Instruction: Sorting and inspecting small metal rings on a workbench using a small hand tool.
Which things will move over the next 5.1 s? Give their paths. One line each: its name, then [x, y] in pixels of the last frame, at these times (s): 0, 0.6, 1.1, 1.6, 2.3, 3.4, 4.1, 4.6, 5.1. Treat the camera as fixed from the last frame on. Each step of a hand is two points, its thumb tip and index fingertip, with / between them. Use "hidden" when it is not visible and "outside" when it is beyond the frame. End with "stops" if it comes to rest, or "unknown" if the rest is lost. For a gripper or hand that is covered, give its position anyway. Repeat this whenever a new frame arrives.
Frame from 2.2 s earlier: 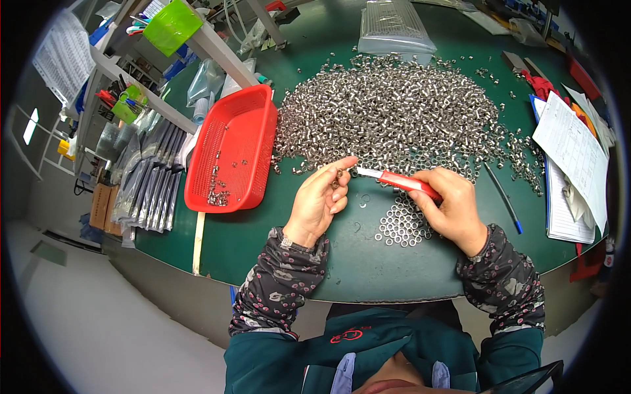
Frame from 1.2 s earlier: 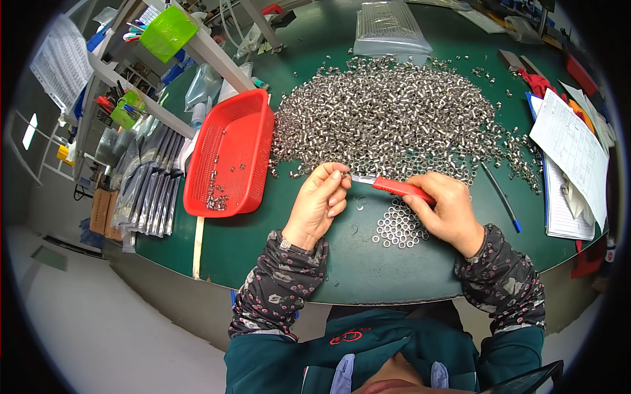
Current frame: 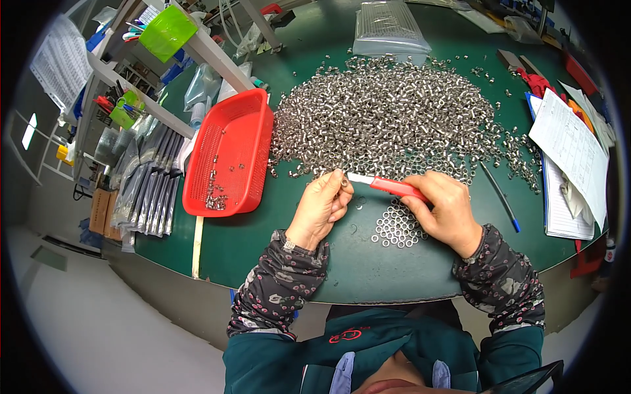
left hand: [337, 170]/[347, 188] [335, 170]/[347, 166] [338, 173]/[344, 170] [339, 174]/[345, 171] [339, 175]/[347, 176] [339, 172]/[346, 181] [337, 169]/[347, 183] [337, 169]/[346, 187] [336, 168]/[344, 191]

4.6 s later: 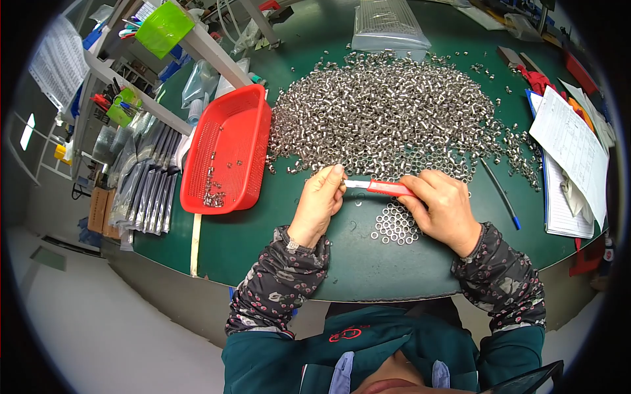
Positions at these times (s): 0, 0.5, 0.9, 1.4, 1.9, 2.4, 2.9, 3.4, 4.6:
small metal ring: [343, 181] [342, 184] [342, 187] [342, 192] [345, 194] [353, 197] [347, 179] stops
left hand: [336, 165]/[345, 183] [335, 164]/[342, 187] [339, 168]/[340, 192] [345, 175]/[338, 196] [353, 181]/[339, 196] [358, 187]/[341, 203] [337, 167]/[347, 181] [339, 171]/[343, 168] [339, 171]/[347, 174]
right hand: [406, 197]/[408, 184] [403, 201]/[405, 191] [402, 203]/[404, 192] [405, 201]/[407, 188] [410, 199]/[412, 183] [415, 194]/[414, 178] [416, 191]/[417, 174] [407, 194]/[407, 183] [408, 193]/[412, 179]

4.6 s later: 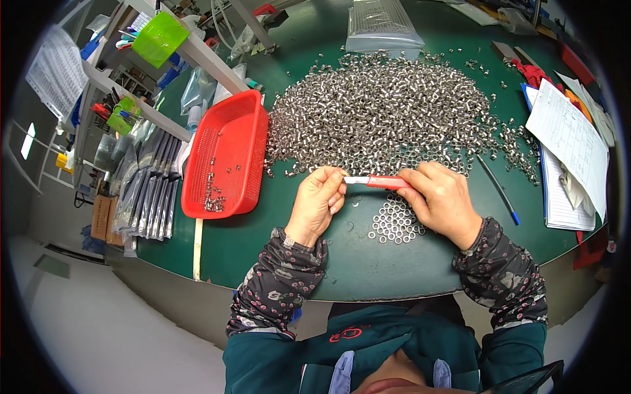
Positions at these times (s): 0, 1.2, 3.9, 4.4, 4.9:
small metal ring: [343, 179] [333, 171] hidden hidden hidden
left hand: [336, 173]/[343, 175] [322, 163]/[335, 174] [344, 178]/[341, 171] [333, 172]/[334, 167] [328, 169]/[340, 171]

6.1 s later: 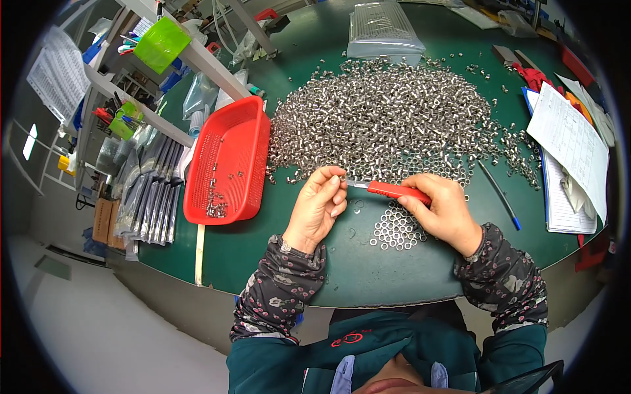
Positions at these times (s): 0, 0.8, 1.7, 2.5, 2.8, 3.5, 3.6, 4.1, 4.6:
small metal ring: [342, 179] [343, 182] [344, 184] [344, 185] [343, 186] [342, 187] [342, 187] [341, 190] [341, 195]
left hand: [334, 179]/[341, 171] [335, 179]/[344, 178] [335, 177]/[344, 181] [336, 176]/[343, 184] [336, 175]/[344, 186] [333, 175]/[342, 187] [333, 174]/[342, 188] [331, 172]/[341, 192] [338, 176]/[337, 198]

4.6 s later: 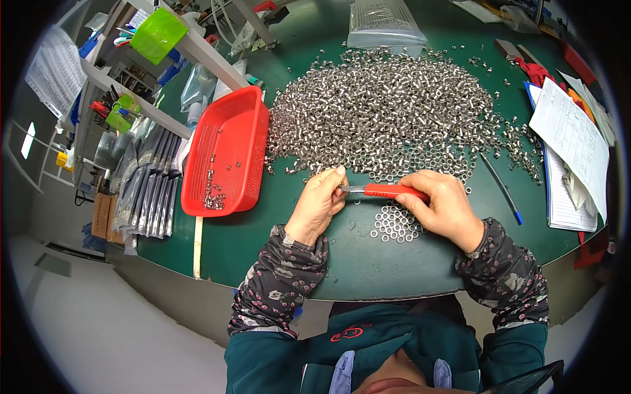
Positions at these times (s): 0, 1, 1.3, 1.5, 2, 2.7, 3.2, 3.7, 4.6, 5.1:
red utility knife: [385, 191] [391, 187] [393, 186] [392, 188] [396, 181] [388, 185] [390, 180] [391, 178] [400, 169] [394, 177]
small metal ring: [341, 186] [348, 193] [353, 195] [354, 196] [347, 184] [348, 177] [346, 176] [345, 175] [340, 169] [343, 169]
left hand: [338, 167]/[337, 189] [354, 181]/[342, 197] [357, 184]/[345, 200] [358, 185]/[345, 202] [342, 169]/[348, 185] [338, 172]/[344, 170] [337, 170]/[347, 173] [334, 168]/[345, 174] [329, 163]/[343, 163] [332, 165]/[341, 164]
right hand: [402, 198]/[405, 189] [414, 195]/[416, 178] [415, 194]/[417, 178] [417, 191]/[418, 178] [418, 188]/[419, 172] [404, 193]/[407, 186] [406, 190]/[411, 178] [409, 189]/[413, 173] [418, 183]/[420, 168] [411, 188]/[416, 173]

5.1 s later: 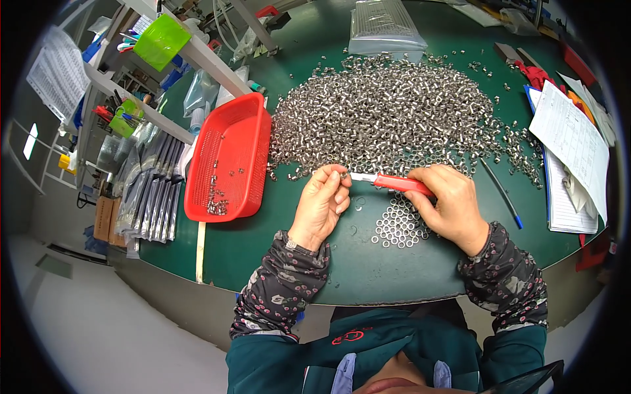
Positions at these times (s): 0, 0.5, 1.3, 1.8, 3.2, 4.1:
left hand: [333, 172]/[342, 171] [333, 173]/[346, 176] [337, 191]/[333, 184] [340, 181]/[343, 172] [340, 177]/[347, 177] [337, 173]/[346, 185]

